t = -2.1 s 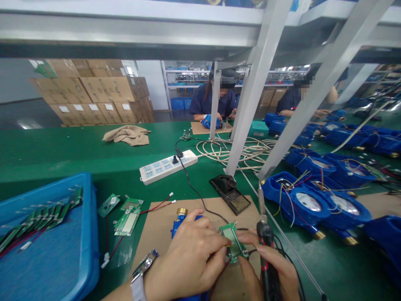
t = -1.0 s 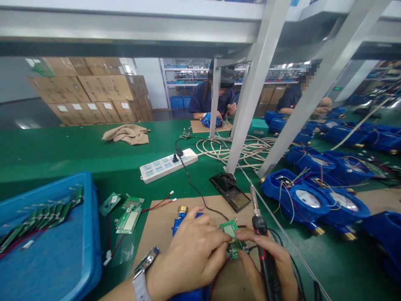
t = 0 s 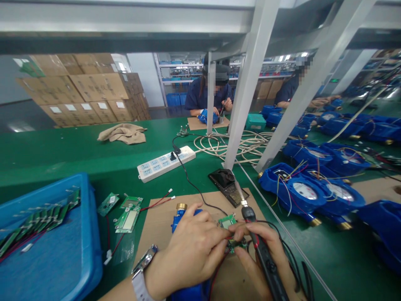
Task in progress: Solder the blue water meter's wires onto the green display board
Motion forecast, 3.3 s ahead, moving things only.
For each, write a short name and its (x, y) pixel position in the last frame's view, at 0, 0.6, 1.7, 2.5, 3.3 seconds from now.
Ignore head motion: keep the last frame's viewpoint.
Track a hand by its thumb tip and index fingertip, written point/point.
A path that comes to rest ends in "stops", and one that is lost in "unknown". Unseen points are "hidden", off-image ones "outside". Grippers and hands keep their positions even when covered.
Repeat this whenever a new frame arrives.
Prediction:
black and red soldering iron: (258, 239) (255, 246) (269, 248) (261, 254) (250, 242)
left hand: (226, 239)/(232, 241) (224, 236)/(222, 248) (221, 235)/(220, 243) (221, 236)/(221, 242) (224, 243)/(220, 249)
right hand: (241, 244)/(244, 230) (240, 250)/(242, 242) (244, 243)/(253, 225) (241, 248)/(243, 234) (229, 248)/(233, 217)

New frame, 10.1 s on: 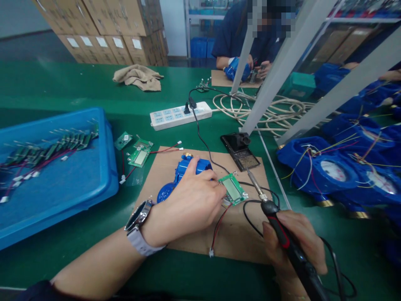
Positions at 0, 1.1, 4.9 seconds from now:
black and red soldering iron: (281, 232) (263, 234) hidden
green display board with red lead: (232, 189) (240, 194) (232, 206)
left hand: (224, 197)/(216, 203) (225, 200)/(222, 205) (222, 195)/(221, 195)
right hand: (262, 219)/(273, 214) (246, 218)/(250, 207) unknown

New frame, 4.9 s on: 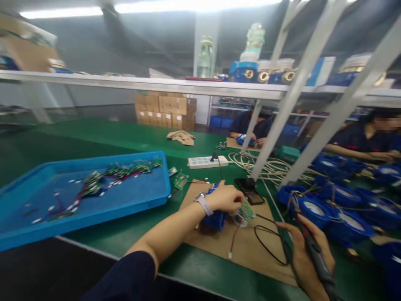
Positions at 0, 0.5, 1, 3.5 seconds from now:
black and red soldering iron: hidden (269, 214) (265, 213) (325, 238)
green display board with red lead: (246, 211) (248, 201) (245, 199) (251, 207)

